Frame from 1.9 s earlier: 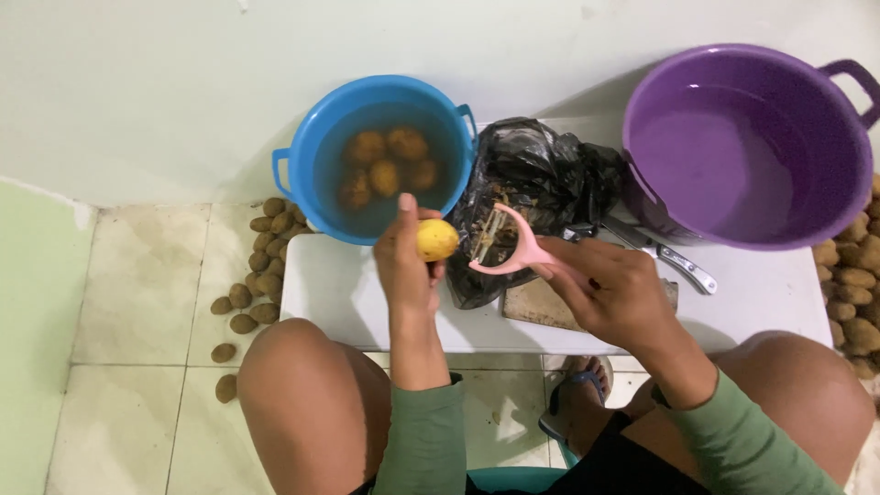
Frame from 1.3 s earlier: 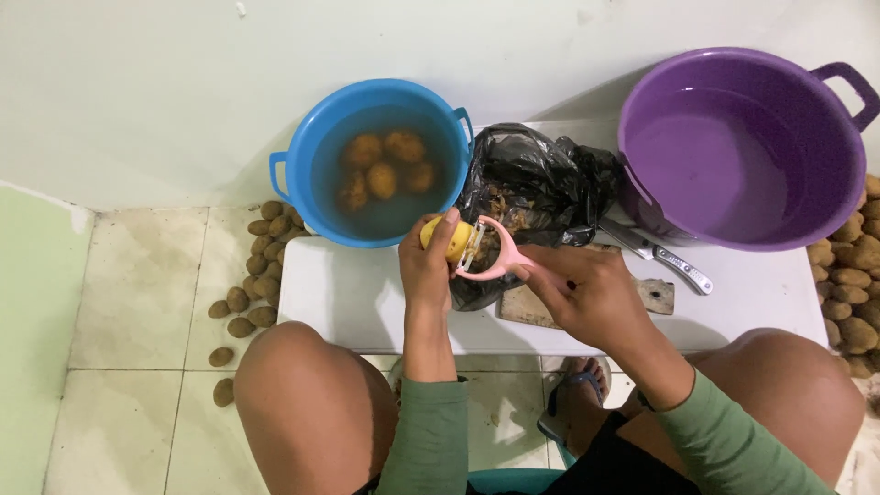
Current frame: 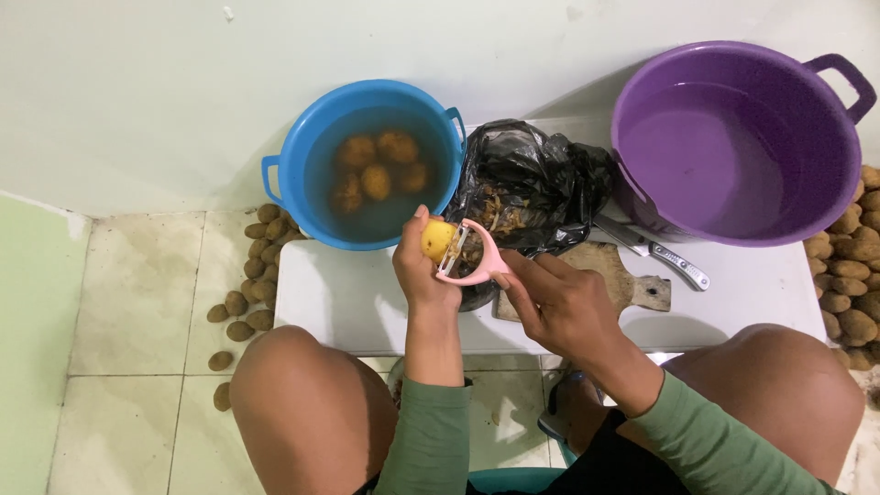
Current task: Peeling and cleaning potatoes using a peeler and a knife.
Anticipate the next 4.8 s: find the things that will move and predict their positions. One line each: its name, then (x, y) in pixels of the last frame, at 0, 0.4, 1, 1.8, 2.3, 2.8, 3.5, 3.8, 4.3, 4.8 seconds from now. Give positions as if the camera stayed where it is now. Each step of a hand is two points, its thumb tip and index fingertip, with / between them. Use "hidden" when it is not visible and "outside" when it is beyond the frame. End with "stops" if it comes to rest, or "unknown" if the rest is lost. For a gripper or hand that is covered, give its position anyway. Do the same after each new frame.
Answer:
peeled yellow potato: (437, 241) (426, 237) (440, 239) (402, 231) (439, 222) (442, 241) (436, 244) (437, 244) (433, 232) (439, 237)
pink peeler: (490, 261) (490, 266) (493, 254) (500, 260) (506, 236) (489, 256) (493, 264) (496, 265) (501, 251) (490, 261)
left hand: (421, 214)/(438, 221) (402, 211)/(421, 217) (423, 208)/(442, 219) (370, 201)/(403, 212) (427, 202)/(438, 193) (422, 213)/(443, 216) (415, 218)/(439, 221) (415, 218)/(435, 222) (402, 207)/(429, 211) (419, 212)/(447, 222)
right hand: (506, 277)/(492, 257) (505, 276)/(494, 258) (507, 263)/(495, 245) (514, 274)/(503, 257) (520, 248)/(510, 227) (504, 271)/(495, 249) (509, 273)/(499, 258) (512, 274)/(503, 261) (515, 265)/(504, 242) (506, 274)/(499, 255)

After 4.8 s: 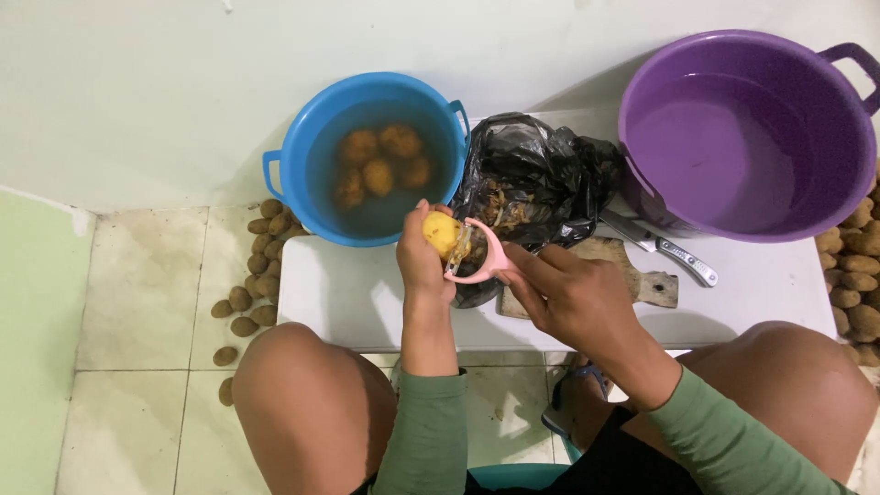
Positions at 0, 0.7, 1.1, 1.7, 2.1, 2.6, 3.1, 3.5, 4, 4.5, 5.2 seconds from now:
peeled yellow potato: (441, 234) (438, 237) (417, 228) (431, 228) (447, 217) (450, 219) (451, 216) (447, 218) (437, 218) (401, 214) (433, 224)
pink peeler: (494, 258) (497, 261) (521, 239) (563, 190) (544, 201) (505, 221) (488, 240) (484, 246) (477, 256) (534, 216) (528, 205)
left hand: (422, 208)/(450, 218) (414, 208)/(443, 217) (386, 196)/(419, 205) (402, 202)/(425, 206) (429, 205)/(432, 195) (419, 207)/(437, 180) (414, 212)/(432, 186) (409, 210)/(427, 188) (399, 206)/(421, 190) (351, 209)/(376, 184) (416, 204)/(422, 184)
right hand: (510, 271)/(503, 252) (515, 273)/(502, 252) (537, 255)/(530, 237) (563, 213)/(568, 192) (540, 227)/(552, 209) (509, 242)/(511, 215) (496, 263)/(489, 240) (493, 268)/(488, 244) (492, 278)/(482, 252) (537, 246)/(539, 217) (537, 221)/(539, 192)

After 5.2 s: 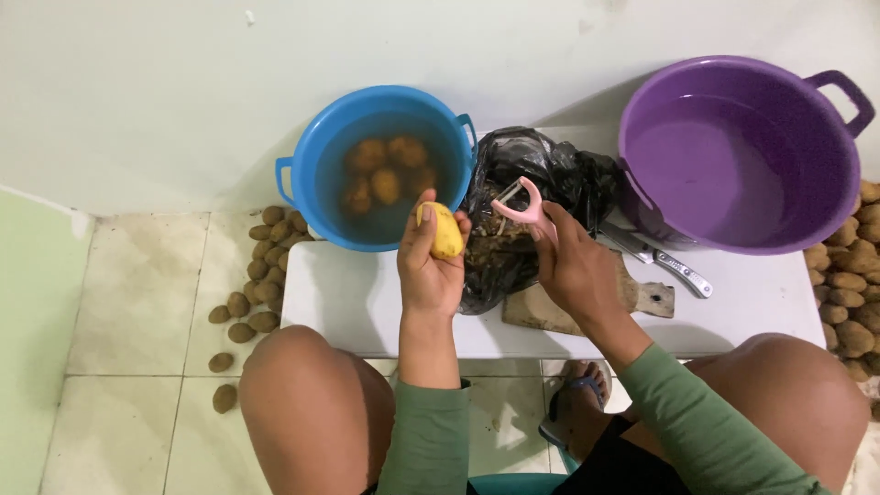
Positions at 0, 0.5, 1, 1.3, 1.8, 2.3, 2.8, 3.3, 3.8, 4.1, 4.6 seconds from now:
peeled yellow potato: (440, 230) (443, 226) (435, 230) (405, 226) (429, 231) (412, 227) (447, 214) (486, 228) (470, 227) (463, 230) (462, 237)
pink peeler: (532, 213) (486, 251) (481, 259) (488, 265) (479, 263) (491, 258) (525, 204) (537, 208) (524, 214) (519, 235) (536, 233)
left hand: (424, 210)/(429, 191) (408, 213)/(426, 202) (399, 221)/(416, 209) (365, 221)/(383, 209) (393, 210)/(410, 206) (373, 208)/(389, 200) (435, 225)/(428, 183) (496, 245)/(473, 193) (502, 237)/(463, 198) (499, 243)/(466, 202) (483, 262)/(463, 211)
right hand: (540, 229)/(543, 201) (504, 271)/(488, 246) (496, 284)/(481, 256) (499, 289)/(488, 262) (499, 284)/(479, 257) (507, 282)/(486, 260) (536, 223)/(540, 208) (538, 231)/(545, 201) (539, 236)/(536, 210) (534, 242)/(519, 218) (551, 235)/(541, 220)

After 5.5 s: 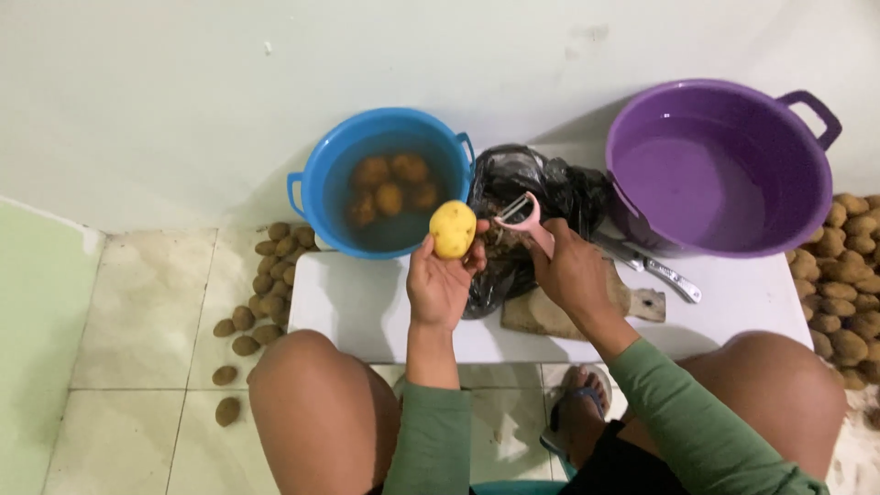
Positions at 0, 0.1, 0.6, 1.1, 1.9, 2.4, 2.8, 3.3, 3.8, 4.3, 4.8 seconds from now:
peeled yellow potato: (452, 228) (456, 224) (495, 203) (508, 234) (506, 244) (506, 240) (464, 229) (478, 234) (507, 244) (504, 257) (492, 250)
pink peeler: (531, 223) (529, 234) (532, 255) stops
steel kitchen knife: (645, 263) (645, 263) (645, 263) (645, 263) (645, 263) (645, 263) (645, 263) (638, 263) (620, 250) (596, 248) (562, 245)
left hand: (428, 238)/(465, 217) (430, 228)/(473, 213) (482, 179)/(508, 214) (498, 233)/(496, 213) (487, 234)/(492, 221) (503, 251)/(506, 215) (458, 216)/(473, 204) (478, 242)/(493, 203) (511, 264)/(512, 223) (529, 282)/(530, 240) (524, 274)/(515, 229)
right hand: (532, 248)/(549, 234) (529, 255)/(547, 243) (523, 242)/(549, 188) (495, 264)/(510, 203) (492, 272)/(509, 213) (496, 264)/(514, 215) (626, 282)/(636, 284) (657, 285)/(661, 276) (603, 278)/(585, 266) (561, 254)/(533, 233) (549, 282)/(527, 244)

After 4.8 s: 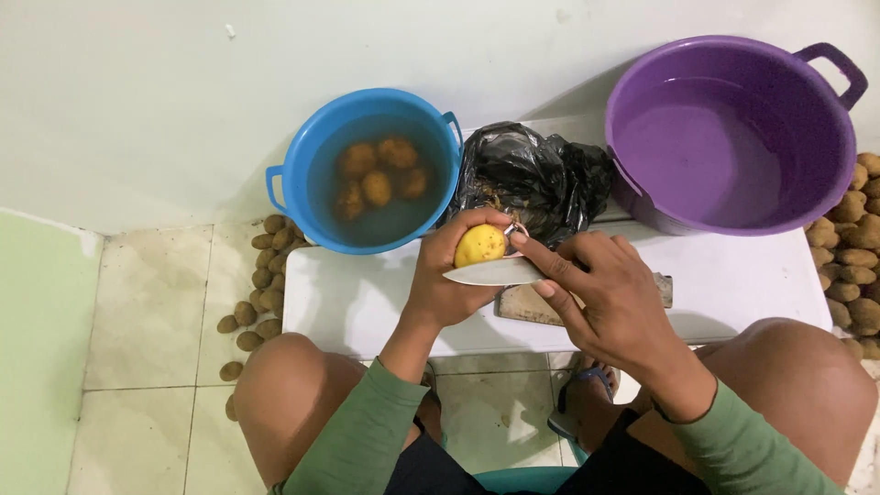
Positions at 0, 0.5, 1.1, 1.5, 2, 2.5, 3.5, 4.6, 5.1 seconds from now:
peeled yellow potato: (480, 249) (487, 254) (492, 252) (490, 265) (484, 268) (487, 263) (454, 244) (474, 264) (469, 274)
steel kitchen knife: (536, 272) (540, 262) (543, 255) (562, 272) (556, 282) (571, 269) (586, 265) (565, 281) (548, 302)
left hand: (516, 273)/(503, 226) (519, 261)/(499, 223) (531, 263)/(510, 221) (522, 284)/(503, 239) (512, 294)/(487, 250) (516, 290)/(502, 250) (481, 269)/(469, 218) (498, 301)/(490, 240) (489, 318)/(479, 256)
right hand: (544, 281)/(518, 240) (534, 274)/(514, 230) (536, 268)/(518, 232) (549, 277)/(527, 242) (539, 287)/(520, 247) (554, 275)/(534, 234) (574, 251)/(565, 227) (548, 277)/(533, 243) (531, 302)/(517, 264)

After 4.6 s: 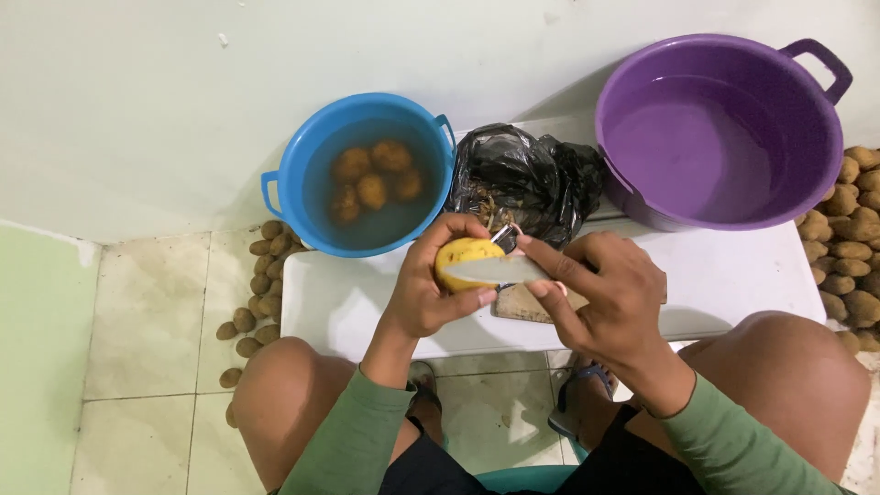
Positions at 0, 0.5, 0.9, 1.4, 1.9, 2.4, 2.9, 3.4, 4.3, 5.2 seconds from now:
peeled yellow potato: (467, 264) (463, 274) (464, 275) (464, 246) (459, 249) (462, 243) (471, 237) (468, 234) (466, 235) (439, 217)
steel kitchen knife: (542, 272) (529, 292) (532, 289) (511, 249) (508, 255) (528, 234) (509, 253) (523, 242) (531, 226) (528, 235)
left hand: (491, 299)/(483, 240) (483, 317)/(473, 256) (488, 320)/(482, 258) (488, 272)/(475, 229) (484, 282)/(472, 234) (490, 272)/(468, 225) (500, 249)/(482, 215) (497, 238)/(472, 208) (492, 236)/(466, 208) (466, 224)/(436, 180)
right hand: (540, 275)/(525, 242) (523, 300)/(510, 262) (530, 296)/(511, 259) (515, 258)/(504, 227) (511, 264)/(497, 238) (532, 244)/(522, 217) (512, 263)/(503, 231) (526, 251)/(517, 220) (534, 239)/(533, 223) (536, 247)/(527, 223)

